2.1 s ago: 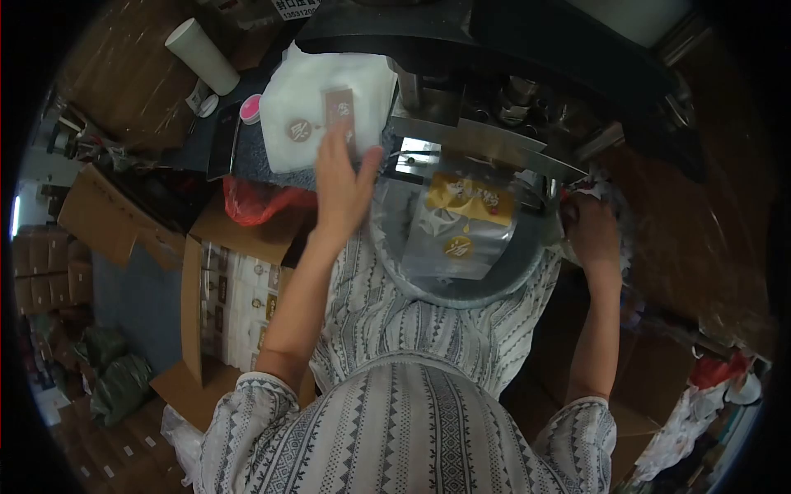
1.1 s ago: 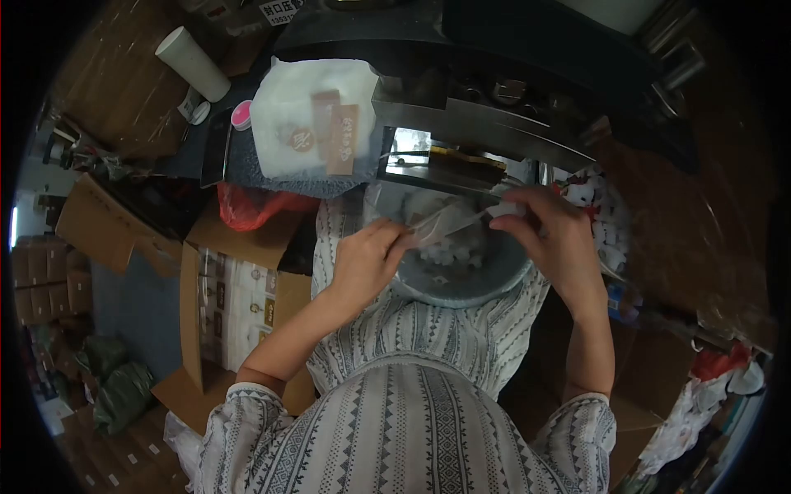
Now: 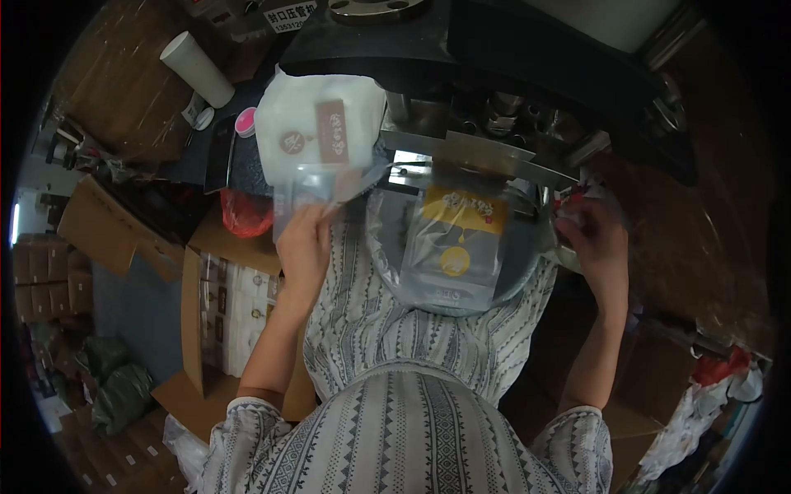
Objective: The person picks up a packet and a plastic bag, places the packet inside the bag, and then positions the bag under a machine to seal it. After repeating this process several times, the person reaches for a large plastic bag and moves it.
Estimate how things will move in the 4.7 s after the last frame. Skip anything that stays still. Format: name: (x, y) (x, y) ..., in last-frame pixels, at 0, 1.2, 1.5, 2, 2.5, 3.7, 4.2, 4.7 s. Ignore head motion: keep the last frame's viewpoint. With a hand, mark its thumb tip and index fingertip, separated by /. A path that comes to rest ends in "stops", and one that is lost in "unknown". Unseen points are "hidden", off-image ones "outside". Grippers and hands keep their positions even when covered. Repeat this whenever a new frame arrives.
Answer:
clear pouch with gold label: (323, 193) (460, 236) (460, 236) hidden hidden hidden hidden hidden
clear pouch with gold label: (315, 133) (327, 189) (366, 215) (449, 250) (456, 248) hidden hidden hidden
clear pouch with gold label: hidden (316, 138) (316, 138) (316, 138) (316, 138) (390, 231) (420, 244) (432, 245)
white plastic spout: hidden hidden (467, 214) (487, 218) (480, 176) hidden hidden hidden
white plastic spout: hidden hidden hidden hidden hidden (449, 237) (470, 249) (492, 244)
left hand: (332, 218)/(334, 207) (341, 209)/(335, 183) (346, 230)/(350, 217) (438, 261)/(438, 256) (453, 232)/(452, 242) (403, 260)/(401, 253) (432, 263)/(427, 255) (431, 257)/(431, 251)
right hand: (565, 221)/(572, 210) (569, 212)/(572, 194) (468, 231)/(469, 204) (483, 230)/(482, 208) (515, 234)/(520, 200) (450, 248)/(451, 225) (469, 257)/(473, 234) (490, 252)/(495, 231)

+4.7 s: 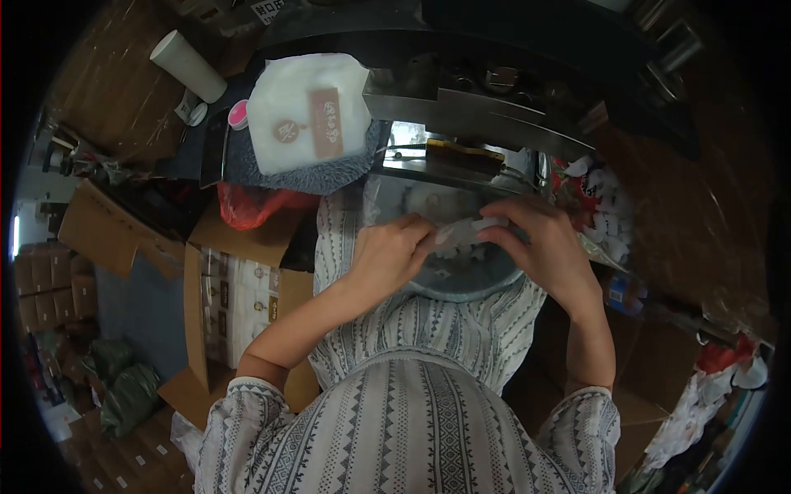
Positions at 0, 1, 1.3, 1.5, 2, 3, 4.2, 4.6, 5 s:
clear pouch with gold label: (428, 227) (458, 227) (457, 227) (457, 227) hidden hidden hidden hidden hidden
clear pouch with gold label: (308, 126) (308, 126) (317, 166) (340, 197) (445, 238) (444, 206) (455, 271) (450, 271) (449, 266)
white plastic spout: hidden hidden hidden (500, 199) (470, 163) (455, 161) (469, 230) (461, 227) (459, 226)
left hand: (428, 241)/(428, 235) (431, 168)/(429, 171) (349, 191)/(338, 162) (339, 210)/(338, 201) (442, 218)/(441, 223) (424, 198)/(427, 193) (438, 248)/(447, 239) (434, 241)/(440, 236) (432, 240)/(439, 235)
right hand: (487, 233)/(492, 211) (573, 171)/(570, 157) (578, 197)/(578, 184) (503, 208)/(506, 185) (501, 204)/(504, 184) (445, 242)/(440, 229) (487, 245)/(482, 243) (490, 240)/(477, 245) (493, 237)/(478, 244)

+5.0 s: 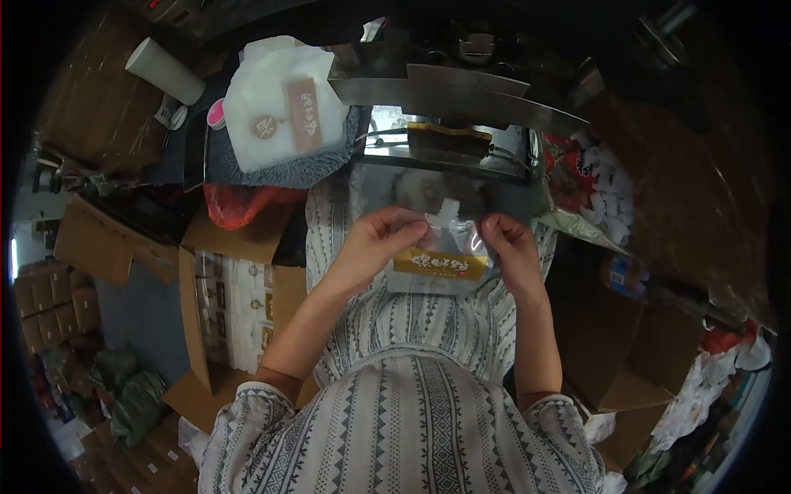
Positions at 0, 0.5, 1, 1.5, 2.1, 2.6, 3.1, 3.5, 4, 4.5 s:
clear pouch with gold label: (439, 256) (423, 205) (423, 205) (423, 205) hidden hidden hidden hidden hidden hidden
clear pouch with gold label: (284, 121) (284, 121) (301, 134) (339, 188) (442, 210) (440, 205) hidden hidden hidden hidden
clear pouch with gold label: hidden hidden hidden (288, 124) (288, 124) (301, 166) (364, 206) (437, 207) (429, 203) hidden
clear pouch with gold label: hidden hidden hidden hidden hidden (276, 117) (276, 117) (276, 117) (304, 180) (427, 226)
white plastic spout: (447, 212) (407, 196) hidden hidden hidden hidden hidden hidden hidden hidden
white plastic spout: hidden hidden hidden hidden hidden (532, 174) (436, 197) hidden hidden hidden
white plastic spout: hidden hidden hidden hidden hidden hidden hidden hidden (482, 176) (450, 144)
left hand: (419, 229)/(426, 223) (384, 186)/(376, 162) (334, 180)/(317, 144) (335, 208)/(336, 194) (431, 175)/(432, 193) (322, 192)/(310, 167) (387, 238)/(384, 230) (432, 163)/(437, 182) (306, 197)/(304, 181) (423, 199)/(423, 202)
right hand: (484, 223)/(469, 231) (545, 244)/(551, 221) (575, 193)/(572, 179) (502, 202)/(495, 180) (537, 186)/(539, 158) (537, 189)/(534, 165) (442, 209)/(432, 183) (571, 167)/(576, 150) (490, 190)/(489, 164) (489, 182)/(490, 146)

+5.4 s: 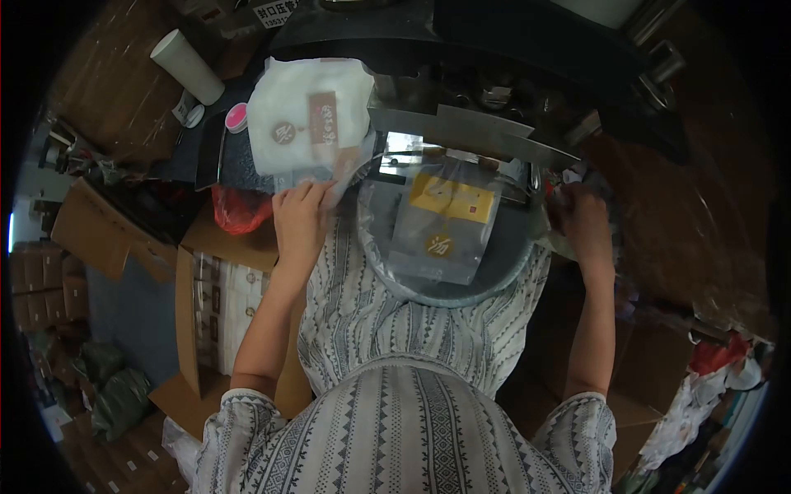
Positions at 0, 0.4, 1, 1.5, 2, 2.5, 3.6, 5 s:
clear pouch with gold label: (318, 178) (367, 208) (392, 219) (449, 227) (447, 224) hidden hidden hidden
clear pouch with gold label: hidden (304, 130) (304, 130) (304, 130) (316, 180) (390, 223) (442, 218) hidden
clear pouch with gold label: hidden hidden hidden hidden hidden (308, 134) (350, 209) (450, 222)
clear pouch with gold label: hidden hidden hidden hidden hidden hidden (305, 132) (320, 163)
white plastic spout: hidden hidden hidden hidden (542, 203) (442, 210) (464, 161) hidden
left hand: (319, 204)/(325, 182) (371, 226)/(369, 217) (392, 242)/(391, 233) (446, 195)/(444, 215) (330, 203)/(325, 181) (398, 246)/(402, 240) (351, 222)/(355, 209) (354, 193)/(342, 166)
right hand: (564, 202)/(566, 184) (484, 218)/(479, 197) (484, 227)/(479, 205) (542, 214)/(546, 193) (539, 212)/(540, 196) (442, 224)/(440, 198) (511, 212)/(513, 196) (575, 212)/(574, 195)

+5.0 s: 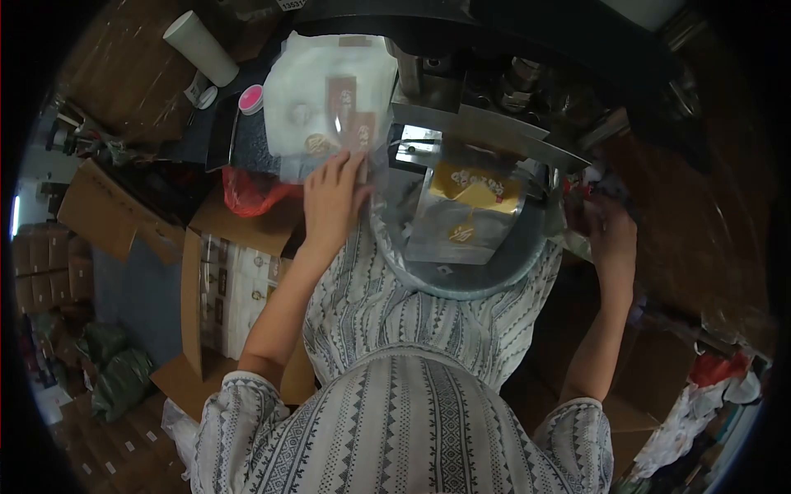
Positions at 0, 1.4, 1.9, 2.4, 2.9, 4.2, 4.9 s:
clear pouch with gold label: (336, 147) (457, 222) (457, 222) (457, 222) hidden hidden hidden
clear pouch with gold label: hidden (325, 104) (323, 118) (345, 184) (446, 242) hidden hidden
clear pouch with gold label: hidden hidden hidden (324, 118) (324, 118) (452, 234) (463, 216)
clear pouch with gold label: hidden hidden hidden hidden hidden (321, 117) (326, 166)
white plastic spout: hidden hidden hidden (576, 200) (479, 175) hidden hidden
left hand: (369, 179)/(358, 151) (358, 96)/(338, 67) (356, 149)/(342, 116) (344, 198)/(347, 188) (443, 224)/(443, 224) (448, 223)/(445, 218) (341, 191)/(338, 169)
right hand: (591, 213)/(591, 195) (552, 474)/(547, 460) (589, 274)/(583, 265) (576, 215)/(578, 188) (509, 200)/(512, 172) (511, 195)/(520, 168) (593, 216)/(595, 197)

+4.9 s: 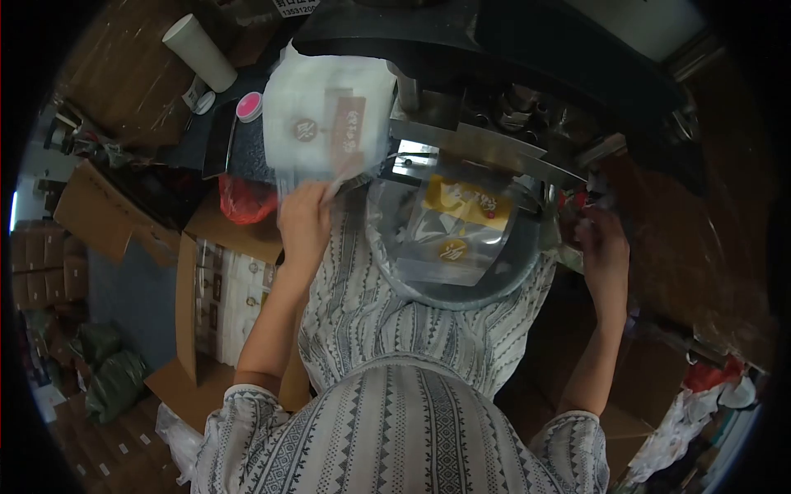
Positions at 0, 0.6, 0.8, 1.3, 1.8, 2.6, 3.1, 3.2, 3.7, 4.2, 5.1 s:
clear pouch with gold label: (323, 177) (430, 237) (460, 230) (458, 231) (458, 231) hidden hidden hidden hidden hidden hidden
clear pouch with gold label: (328, 128) (328, 128) (328, 128) (331, 175) (421, 248) (458, 229) hidden hidden hidden hidden hidden
clear pouch with gold label: hidden hidden hidden hidden (331, 133) (326, 175) (428, 243) (440, 257) (459, 215) (459, 215) hidden
clear pouch with gold label: hidden hidden hidden hidden hidden hidden (322, 126) (322, 126) (322, 128) (367, 218) (458, 222)
white plastic spout: hidden (472, 211) (471, 206) (469, 194) (467, 183) hidden hidden hidden hidden hidden hidden
white plastic spout: hidden hidden hidden (583, 224) (466, 235) hidden hidden hidden hidden hidden hidden
white plastic spout: hidden hidden hidden hidden hidden hidden (468, 226) (472, 190) (475, 180) (477, 170) hidden
left hand: (337, 202)/(335, 180) (432, 247)/(430, 244) (459, 202)/(460, 210) (354, 201)/(347, 170) (420, 263)/(418, 251) (338, 199)/(336, 177) (416, 254)/(416, 244) (438, 235)/(438, 240) (362, 162)/(341, 128) (370, 240)/(378, 229) (363, 174)/(353, 144)
right hand: (587, 230)/(589, 211) (473, 226)/(484, 204) (527, 232)/(538, 198) (582, 230)/(581, 210) (466, 247)/(466, 217) (574, 225)/(579, 207) (463, 238)/(459, 210) (495, 211)/(497, 185) (583, 215)/(583, 200) (453, 241)/(456, 217) (576, 206)/(575, 192)

